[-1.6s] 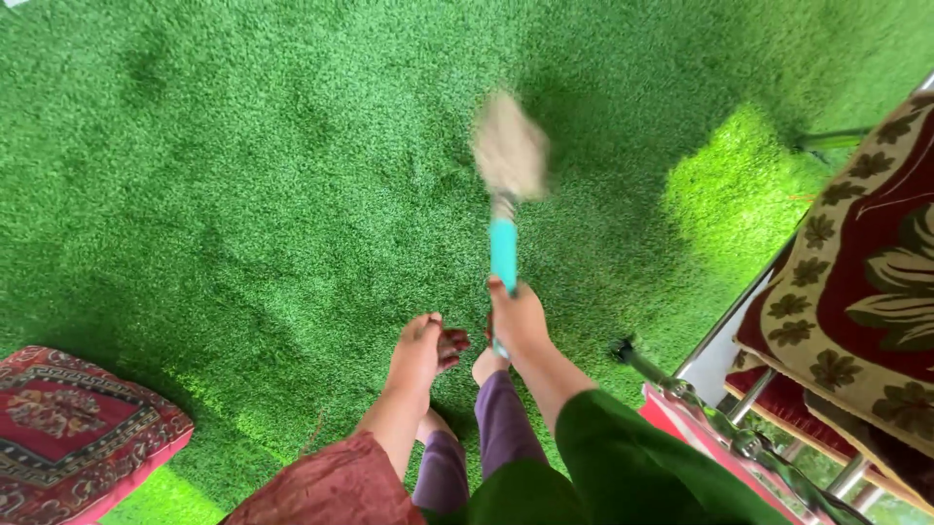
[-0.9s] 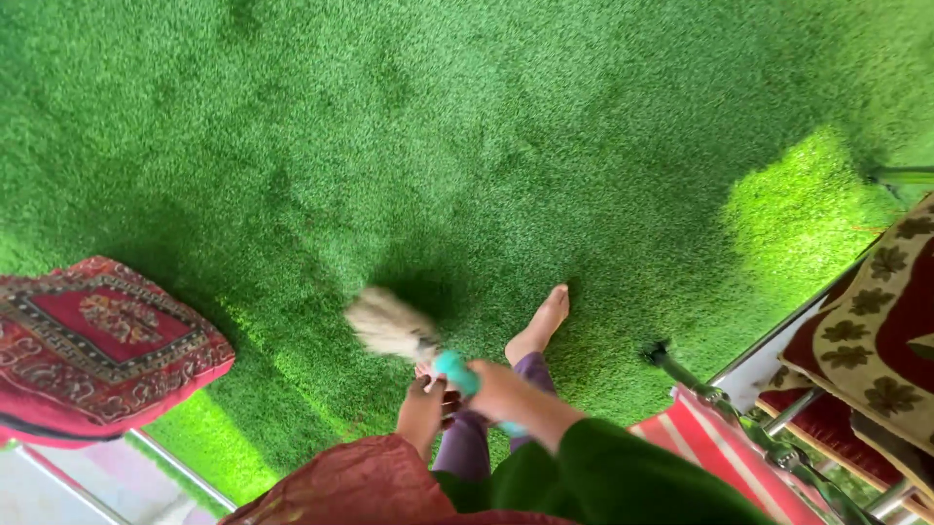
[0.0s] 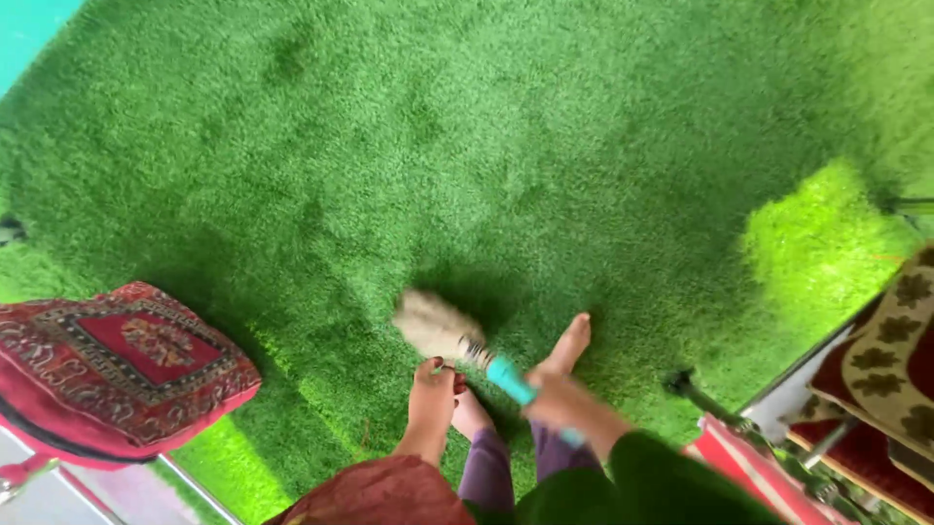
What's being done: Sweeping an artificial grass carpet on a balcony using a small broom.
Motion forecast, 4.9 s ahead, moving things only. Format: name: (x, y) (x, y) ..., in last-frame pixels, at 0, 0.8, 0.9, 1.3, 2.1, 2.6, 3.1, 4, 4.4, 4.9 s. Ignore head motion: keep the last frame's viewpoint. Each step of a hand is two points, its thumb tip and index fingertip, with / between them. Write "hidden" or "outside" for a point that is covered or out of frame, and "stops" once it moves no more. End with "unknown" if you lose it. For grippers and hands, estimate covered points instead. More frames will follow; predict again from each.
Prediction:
small straw broom with turquoise handle: (477, 356) (503, 378) (545, 337) (564, 257) (526, 244) (545, 234) (417, 309) (402, 258) (566, 98) (309, 215)
left hand: (450, 372)/(443, 363) (465, 376)/(453, 363) (470, 374)/(460, 364) (484, 361)/(484, 355) (450, 353)/(455, 349) (432, 367)/(438, 363) (401, 335)/(407, 335) (388, 250)/(398, 251) (383, 239)/(392, 245) (321, 172)/(332, 177)
right hand: (525, 412)/(526, 389) (548, 435)/(544, 399) (575, 373)/(588, 377) (578, 358)/(602, 309) (539, 349)/(563, 300) (558, 296)/(566, 291) (438, 392)/(445, 366) (446, 315)/(450, 276) (544, 172)/(560, 164) (339, 279)/(357, 254)

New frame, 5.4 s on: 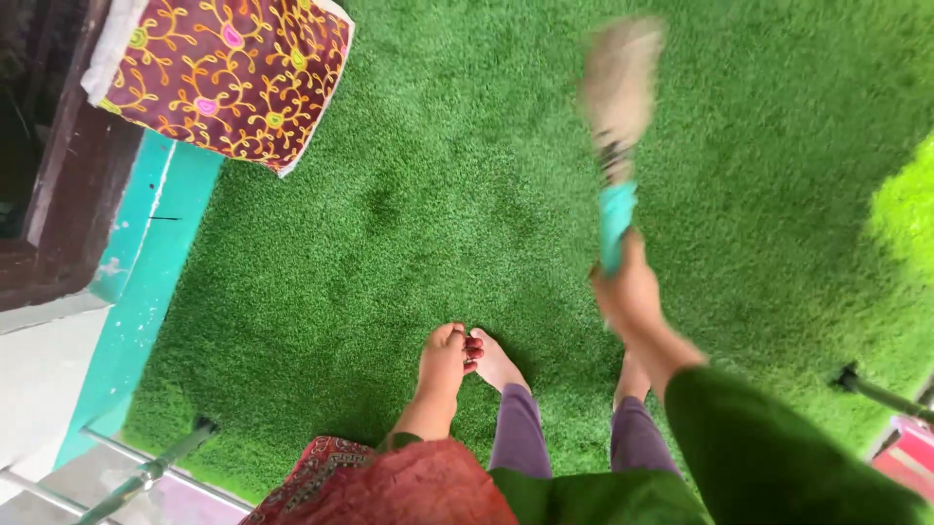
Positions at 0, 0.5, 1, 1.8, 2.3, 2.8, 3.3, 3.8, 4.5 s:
small straw broom with turquoise handle: (616, 168) (482, 273) (465, 213) (485, 95) (567, 66) (344, 131) outside (440, 23) outside
left hand: (460, 325)/(471, 331) (426, 324)/(438, 327) (417, 291)/(428, 293) (400, 206)/(411, 211) (393, 188)/(403, 192) (316, 76)/(328, 89) (305, 73)/(317, 87) (324, 39)/(335, 46) outside/(378, 9)
right hand: (597, 267)/(630, 229) (530, 325)/(533, 297) (502, 301)/(506, 279) (497, 191)/(505, 166) (555, 129)/(578, 125) (371, 176)/(383, 160) (473, 58)/(508, 46) (467, 68)/(473, 75) (469, 22)/(472, 18)

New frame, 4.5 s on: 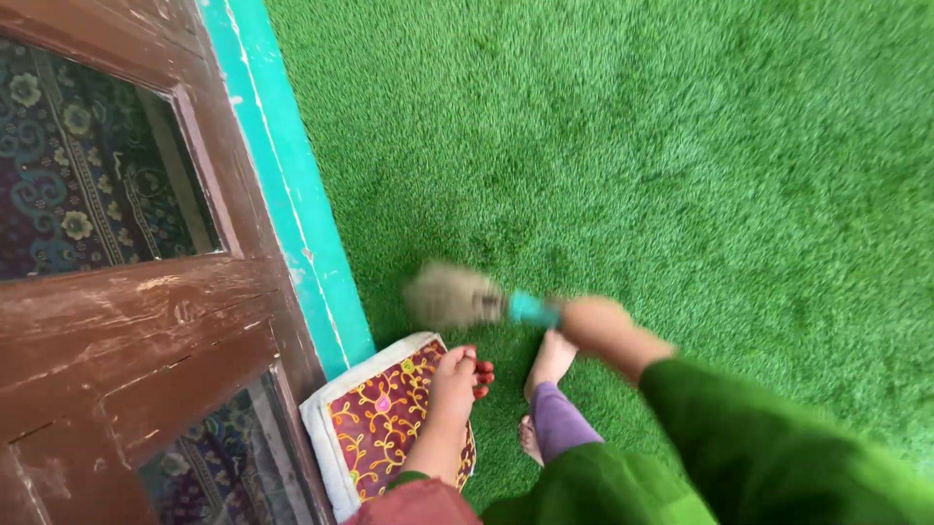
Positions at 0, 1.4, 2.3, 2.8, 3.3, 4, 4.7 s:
small straw broom with turquoise handle: (496, 305) (433, 284) (635, 142) (597, 291) (694, 148) (641, 312) (693, 245)
left hand: (470, 356)/(477, 354) (413, 287)/(421, 291) (438, 297)/(443, 302) (487, 286)/(491, 294) (608, 240)/(605, 251) (563, 295)/(564, 284) (579, 230)/(571, 225)
right hand: (565, 329)/(556, 314) (495, 326)/(489, 315) (647, 223)/(658, 200) (653, 330)/(647, 318) (631, 267)/(647, 262) (570, 286)/(568, 298) (589, 235)/(602, 244)

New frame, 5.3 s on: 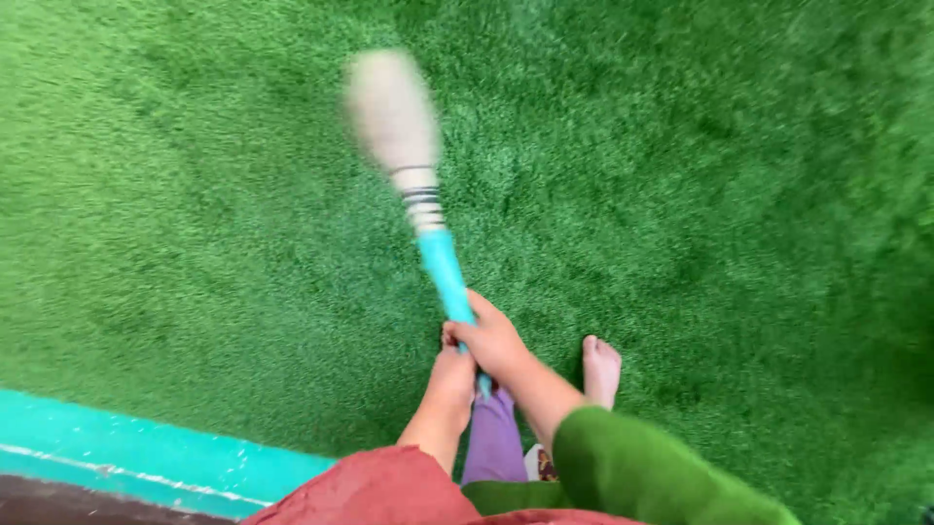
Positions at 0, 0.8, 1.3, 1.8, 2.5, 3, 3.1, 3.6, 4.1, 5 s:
small straw broom with turquoise handle: (426, 216) (441, 184) (425, 201) (611, 171) (652, 169) (431, 136) (488, 103) (551, 141) (674, 82) (698, 92)
left hand: (472, 332)/(480, 326) (473, 306)/(483, 319) (461, 282)/(471, 284) (562, 264)/(563, 280) (615, 283)/(620, 290) (518, 219)/(528, 224) (540, 218)/(548, 222) (570, 248)/(577, 257) (661, 218)/(660, 217) (638, 191)/(623, 218)
right hand: (446, 325)/(450, 295) (452, 291)/(465, 263) (439, 276)/(438, 266) (563, 239)/(581, 226) (619, 262)/(629, 249) (504, 204)/(499, 181) (536, 202)/(537, 175) (551, 210)/(552, 198) (667, 175)/(667, 158) (635, 145)/(632, 149)

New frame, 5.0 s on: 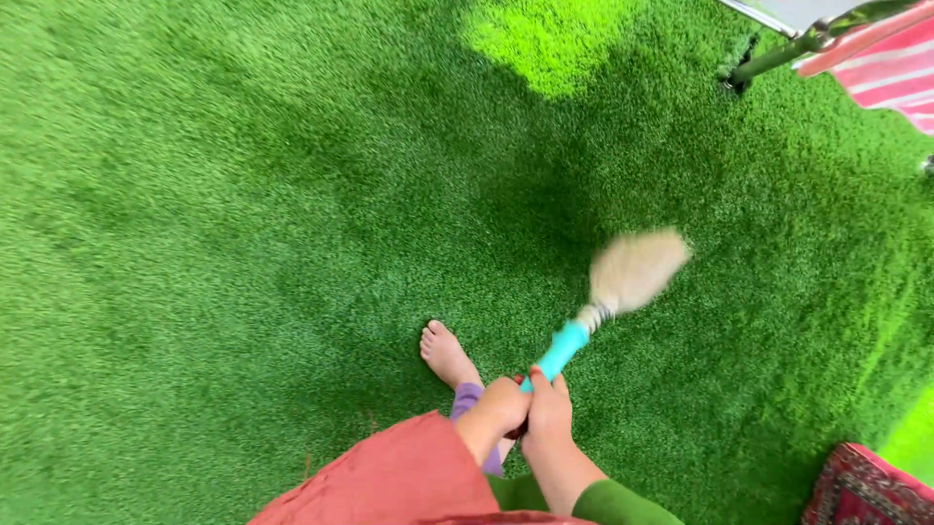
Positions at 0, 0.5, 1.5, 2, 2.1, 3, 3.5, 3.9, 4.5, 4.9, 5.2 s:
small straw broom with turquoise handle: (590, 318) (352, 209) (609, 222) (350, 191) (415, 156) (520, 101) (517, 134) (553, 48) (525, 98) (638, 97) (705, 79)
left hand: (536, 392)/(524, 409) (432, 308)/(444, 306) (586, 326)/(582, 330) (463, 249)/(469, 247) (489, 251)/(501, 243) (579, 223)/(578, 228) (529, 261)/(534, 260) (520, 218)/(526, 214) (488, 232)/(497, 232) (505, 217)/(511, 216) (483, 194)/(489, 194)
right hand: (531, 368)/(530, 366) (403, 304)/(405, 280) (579, 296)/(571, 289) (435, 244)/(432, 228) (472, 239)/(468, 223) (534, 195)/(540, 195) (538, 207)/(543, 200) (584, 139)/(590, 129) (557, 169)/(558, 159) (639, 188)/(648, 174) (690, 105)/(689, 110)

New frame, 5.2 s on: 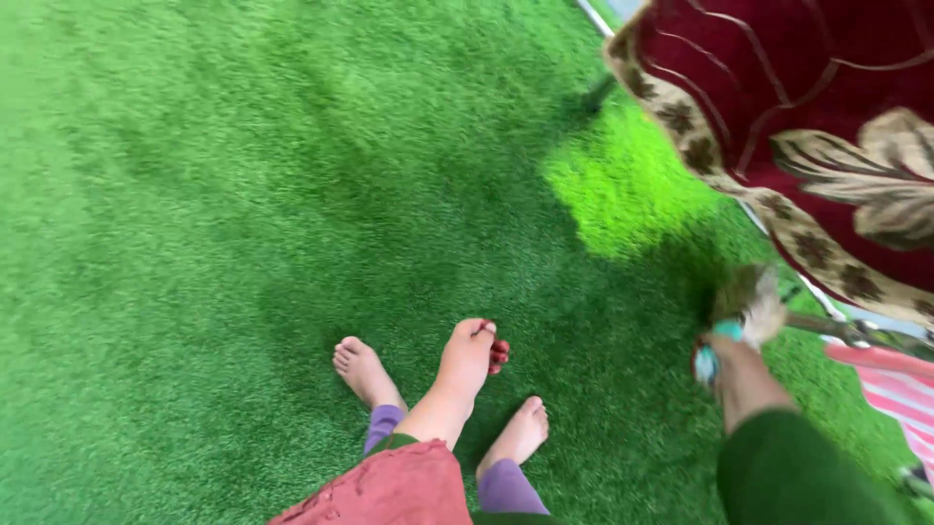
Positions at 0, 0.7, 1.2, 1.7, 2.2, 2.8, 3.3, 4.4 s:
small straw broom with turquoise handle: (734, 321) (540, 238) (460, 234) (506, 257) (242, 185) (439, 273) (460, 208) (317, 58)
left hand: (489, 326)/(495, 327) (440, 320)/(449, 320) (423, 329)/(434, 336) (446, 342)/(453, 367) (293, 278)/(316, 283) (403, 318)/(403, 342) (407, 276)/(415, 294) (374, 120)/(393, 137)
right hand: (710, 335)/(708, 338) (540, 329)/(550, 335) (447, 321)/(457, 327) (436, 335)/(437, 354) (283, 302)/(291, 311) (387, 320)/(385, 328) (403, 285)/(404, 300) (375, 152)/(389, 155)

